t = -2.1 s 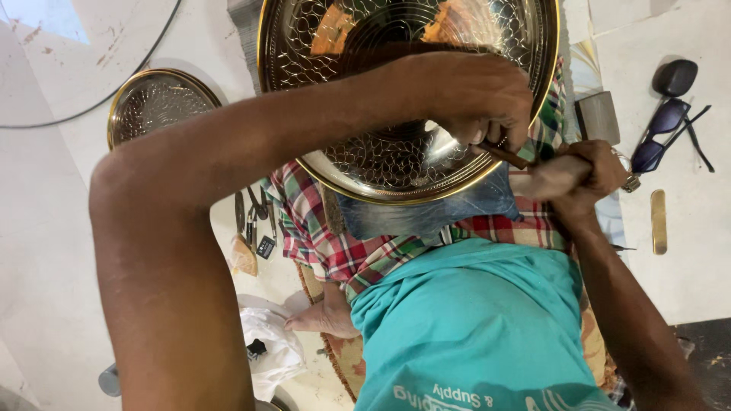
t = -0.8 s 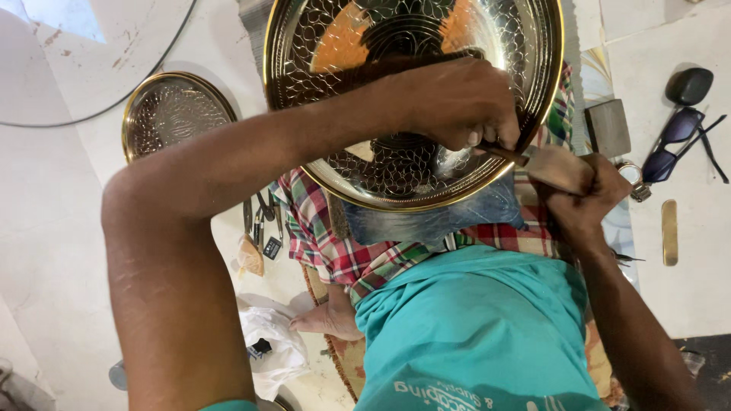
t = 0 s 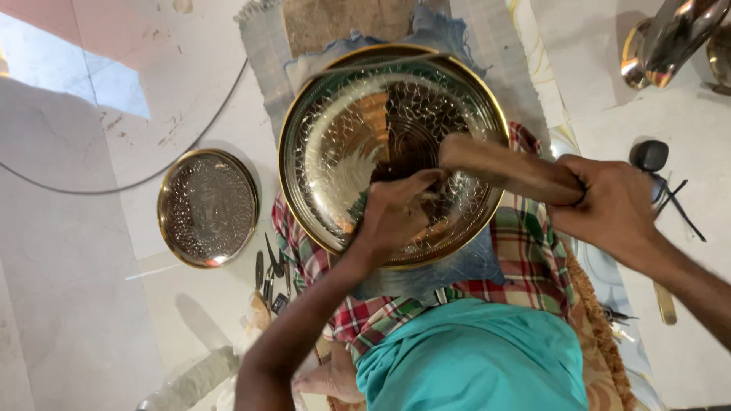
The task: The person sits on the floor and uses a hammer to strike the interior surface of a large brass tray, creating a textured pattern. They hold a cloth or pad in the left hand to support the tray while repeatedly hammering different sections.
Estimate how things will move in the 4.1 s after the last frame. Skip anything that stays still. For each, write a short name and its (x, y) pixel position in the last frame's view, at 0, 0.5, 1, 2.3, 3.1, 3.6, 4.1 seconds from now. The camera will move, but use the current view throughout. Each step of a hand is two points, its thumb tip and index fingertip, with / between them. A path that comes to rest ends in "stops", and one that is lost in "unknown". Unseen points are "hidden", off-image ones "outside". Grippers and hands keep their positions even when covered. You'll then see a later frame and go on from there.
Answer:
wooden mallet stick: (531, 178) (519, 156) (578, 207) (544, 240) (537, 188) (487, 152) (537, 220)
small metal chisel: (435, 185) (421, 194) (462, 195) (476, 219) (441, 186) (408, 205) (440, 192)
left hand: (418, 198)/(443, 171) (410, 185)/(426, 172) (435, 203)/(477, 186) (459, 209)/(460, 221) (412, 201)/(441, 179) (402, 211)/(407, 186) (417, 204)/(442, 182)
right hand: (557, 211)/(561, 185) (523, 197)/(529, 176) (537, 242)/(546, 233) (530, 232)/(543, 214) (542, 231)/(541, 200) (529, 189)/(518, 158) (506, 256)/(516, 232)

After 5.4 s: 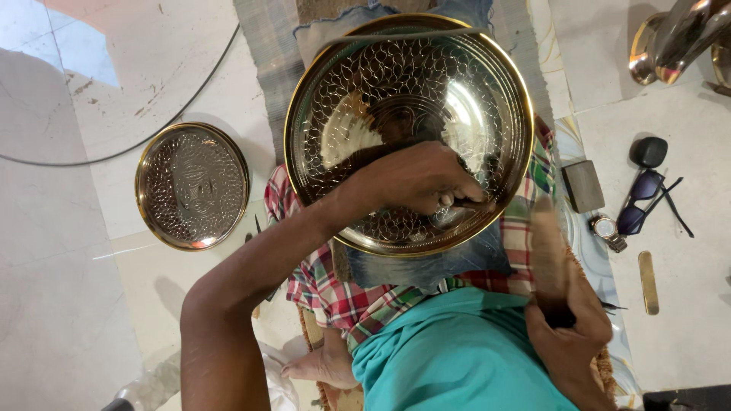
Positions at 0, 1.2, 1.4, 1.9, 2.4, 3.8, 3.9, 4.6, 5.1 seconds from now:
wooden mallet stick: (551, 268) (559, 184) (550, 199) (549, 235) (531, 270) (514, 201) (523, 186) (505, 196) (536, 176)
small metal chisel: (474, 205) (443, 186) (447, 188) (458, 195) (470, 213) (429, 193) (432, 191) (426, 190) (434, 192)
left hand: (455, 196)/(475, 203) (417, 201)/(446, 172) (421, 199)/(451, 172) (431, 201)/(468, 191) (441, 208)/(479, 209) (408, 206)/(437, 177) (407, 209)/(427, 179) (412, 212)/(425, 174) (411, 208)/(436, 177)
right hand: (535, 298)/(558, 257) (542, 239)/(561, 184) (554, 248)/(551, 187) (536, 275)/(552, 225) (532, 309)/(551, 262) (539, 232)/(518, 168) (533, 222)/(515, 156) (527, 234)/(509, 171) (544, 218)/(541, 156)

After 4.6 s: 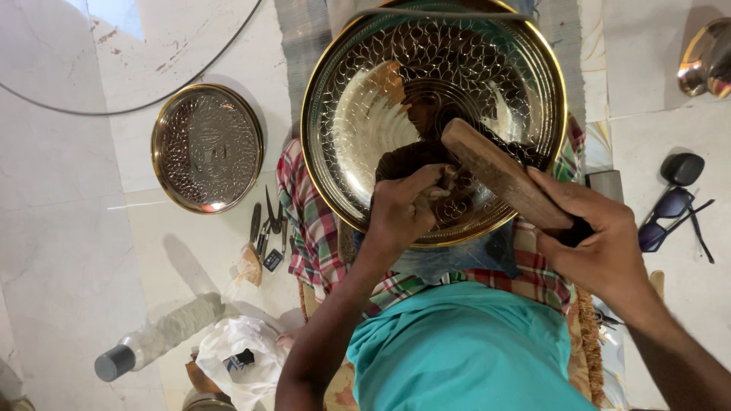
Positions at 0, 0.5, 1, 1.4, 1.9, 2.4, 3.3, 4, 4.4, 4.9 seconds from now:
wooden mallet stick: (527, 196) (564, 180) (563, 242) (565, 279) (572, 282) (549, 232) (519, 184) (540, 205) (538, 227) (532, 253)
small metal chisel: (443, 180) (451, 183) (467, 192) (479, 215) (478, 216) (459, 193) (432, 191) (435, 201) (448, 194) (460, 202)
left hand: (426, 201)/(445, 163) (426, 197)/(457, 168) (431, 202)/(480, 183) (455, 201)/(491, 211) (442, 206)/(487, 211) (424, 207)/(463, 184) (421, 203)/(436, 179) (426, 208)/(447, 182) (426, 207)/(458, 183) (434, 214)/(475, 189)
right hand: (544, 239)/(535, 171) (565, 224)/(573, 158) (558, 279)/(576, 226) (542, 304)/(569, 271) (544, 307)/(563, 276) (550, 265)/(563, 213) (542, 228)/(514, 151) (562, 231)/(555, 177) (549, 263)/(552, 202) (550, 291)/(559, 253)

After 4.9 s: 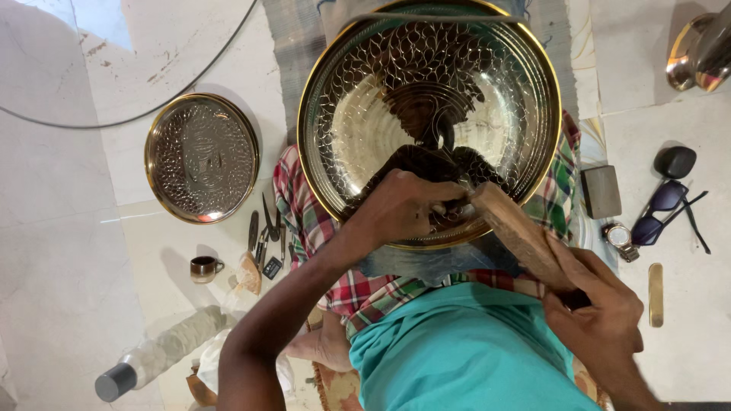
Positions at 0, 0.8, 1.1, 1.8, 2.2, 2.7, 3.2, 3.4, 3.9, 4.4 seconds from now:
wooden mallet stick: (532, 251) (548, 256) (558, 205) (526, 187) (506, 170) (526, 178) (511, 171) (521, 184) (534, 242) (554, 266)
small metal chisel: (459, 202) (459, 199) (443, 196) (415, 203) (424, 192) (420, 208) (431, 199) (426, 201) (458, 210) (461, 191)
left hand: (433, 216)/(474, 188) (431, 215)/(470, 192) (422, 214)/(453, 185) (405, 209)/(419, 187) (410, 207)/(427, 182) (412, 211)/(427, 189) (415, 218)/(432, 189) (416, 222)/(433, 191) (454, 223)/(471, 208) (456, 202)/(471, 189)
right hand: (552, 289)/(560, 250) (534, 291)/(560, 246) (558, 247)/(560, 201) (569, 219)/(516, 167) (532, 207)/(503, 148) (551, 205)/(503, 157) (536, 208)/(504, 154) (539, 214)/(502, 151) (542, 280)/(560, 238) (535, 304)/(565, 260)

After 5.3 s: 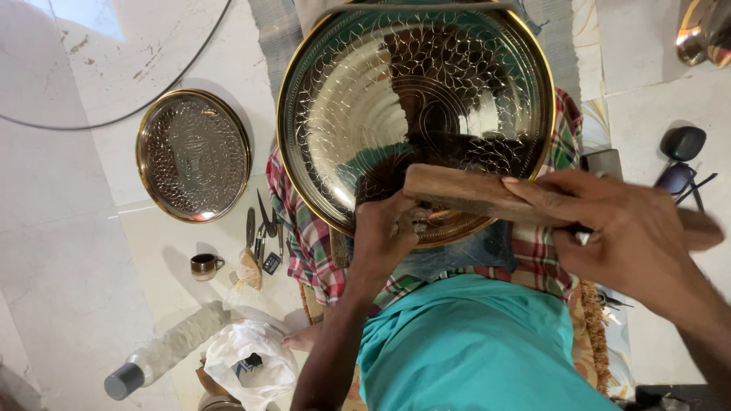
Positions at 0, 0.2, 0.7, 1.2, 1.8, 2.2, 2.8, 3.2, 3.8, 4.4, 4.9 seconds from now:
wooden mallet stick: (531, 203) (538, 186) (525, 170) (526, 163) (506, 151) (537, 214) (562, 260) (544, 192) (522, 153) (516, 169) (520, 166)
small metal chisel: (417, 213) (414, 209) (408, 204) (405, 216) (423, 204) (441, 207) (454, 216) (440, 202) (412, 214) (412, 211) (411, 222)
left hand: (404, 215)/(428, 188) (403, 218)/(419, 193) (407, 206)/(410, 202) (403, 209)/(407, 196) (410, 215)/(430, 194) (423, 225)/(448, 196) (446, 229)/(466, 212) (423, 224)/(441, 202) (411, 221)/(413, 213) (415, 214)/(412, 211) (416, 218)/(415, 209)
right hand: (563, 228)/(529, 169) (552, 210)/(525, 176) (544, 204)/(483, 149) (548, 188)/(475, 145) (534, 199)/(484, 133) (550, 253)/(542, 182) (542, 296)/(576, 248) (562, 227)/(563, 148) (536, 189)/(470, 120) (533, 205)/(462, 140) (532, 194)/(444, 150)

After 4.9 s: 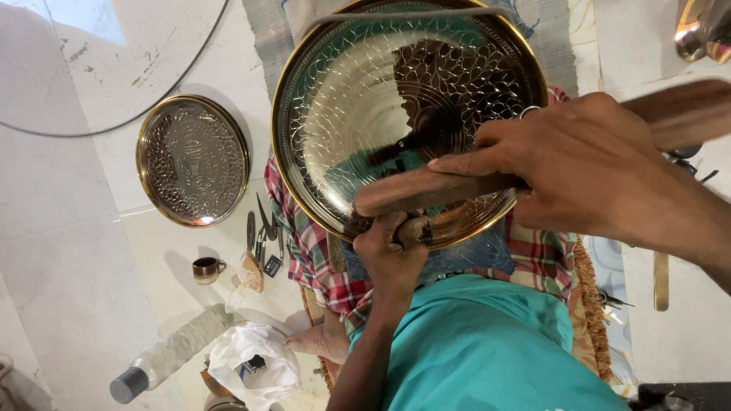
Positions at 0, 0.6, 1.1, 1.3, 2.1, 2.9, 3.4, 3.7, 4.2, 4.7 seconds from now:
wooden mallet stick: (514, 166) (521, 162) (523, 171) (487, 142) (566, 288) (573, 230) (539, 225) (569, 242) (529, 205) (526, 145)
small metal chisel: (408, 223) (418, 211) (412, 225) (427, 210) (476, 235) (454, 165) (470, 181) (473, 187) (465, 180) (431, 173)
left hand: (414, 219)/(412, 209) (416, 223)/(424, 207) (422, 218)/(422, 210) (425, 221)/(435, 205) (451, 240)/(474, 234) (427, 178)/(463, 149) (440, 189)/(485, 174) (438, 186)/(488, 183) (434, 194)/(480, 174) (417, 193)/(430, 159)
right hand: (526, 194)/(438, 151) (536, 190)/(466, 132) (538, 199)/(466, 152) (520, 194)/(478, 129) (557, 316)/(586, 282) (524, 276)/(543, 252) (515, 269)/(550, 230) (530, 273)/(568, 237) (541, 248)/(570, 204) (564, 202)/(536, 125)

